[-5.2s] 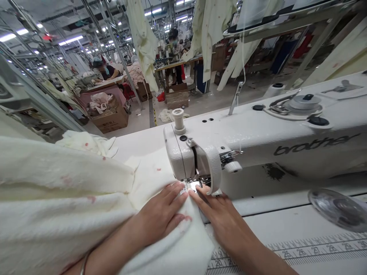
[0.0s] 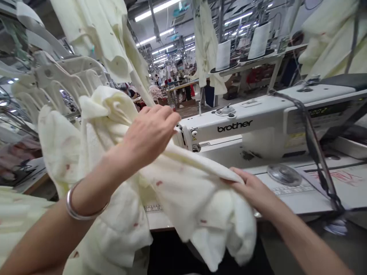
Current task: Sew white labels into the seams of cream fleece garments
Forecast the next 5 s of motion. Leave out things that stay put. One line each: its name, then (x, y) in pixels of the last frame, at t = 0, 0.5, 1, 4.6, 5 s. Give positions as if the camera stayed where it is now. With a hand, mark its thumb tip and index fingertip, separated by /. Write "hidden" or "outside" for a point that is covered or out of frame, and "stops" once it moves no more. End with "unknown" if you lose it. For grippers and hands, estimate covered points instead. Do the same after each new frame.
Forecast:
small white label: hidden hidden hidden (5, 139) (171, 173)
cream fleece garment: (146, 176) (132, 165) (145, 177) (109, 165) (109, 165)
left hand: (182, 133)/(178, 137) (175, 173)/(177, 181) (164, 135)/(155, 141) (3, 140)/(19, 140) (166, 167)/(166, 179)
right hand: (220, 177)/(220, 182) (227, 190)/(222, 173) (255, 207)/(249, 199) unknown

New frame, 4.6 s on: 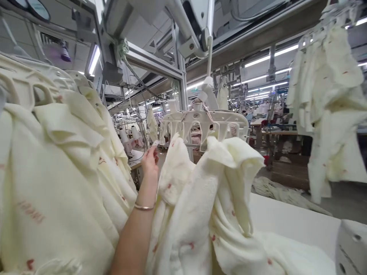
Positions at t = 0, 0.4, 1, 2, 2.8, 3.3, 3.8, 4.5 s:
small white label: (155, 144) outside outside outside outside outside outside outside
cream fleece garment: (215, 210) (215, 210) (215, 205) (213, 212) (209, 208) (208, 206) (202, 207) (199, 206)
left hand: (154, 145)/(159, 147) outside outside outside outside outside outside outside

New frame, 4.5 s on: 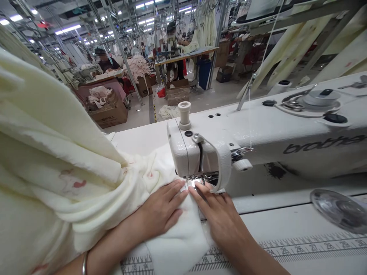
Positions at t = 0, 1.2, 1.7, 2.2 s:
cream fleece garment: (86, 183) (70, 182) (105, 173) (105, 173)
left hand: (180, 211)/(189, 193) (153, 222)/(158, 194) unknown

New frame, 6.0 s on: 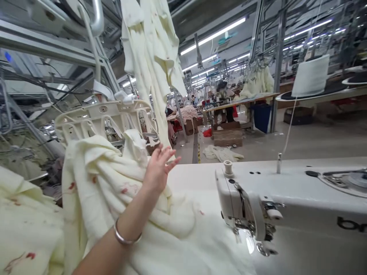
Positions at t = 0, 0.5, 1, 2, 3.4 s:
small white label: hidden hidden outside (248, 270) (252, 272)
cream fleece garment: (126, 202) (126, 202) (126, 202) (152, 210) (154, 211)
left hand: (173, 154)/(170, 149) (167, 136)/(164, 136) outside (240, 259)/(237, 265) outside

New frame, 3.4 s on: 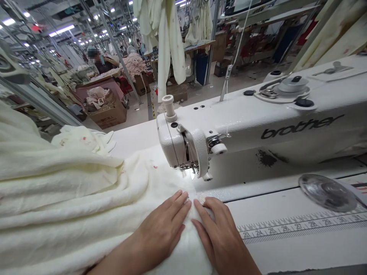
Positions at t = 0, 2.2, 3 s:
small white label: (192, 197) (185, 177) (183, 176)
cream fleece garment: (86, 199) (82, 192) (88, 190)
left hand: (181, 221)/(192, 202) (175, 200)/(184, 187) (171, 198)/(183, 183)

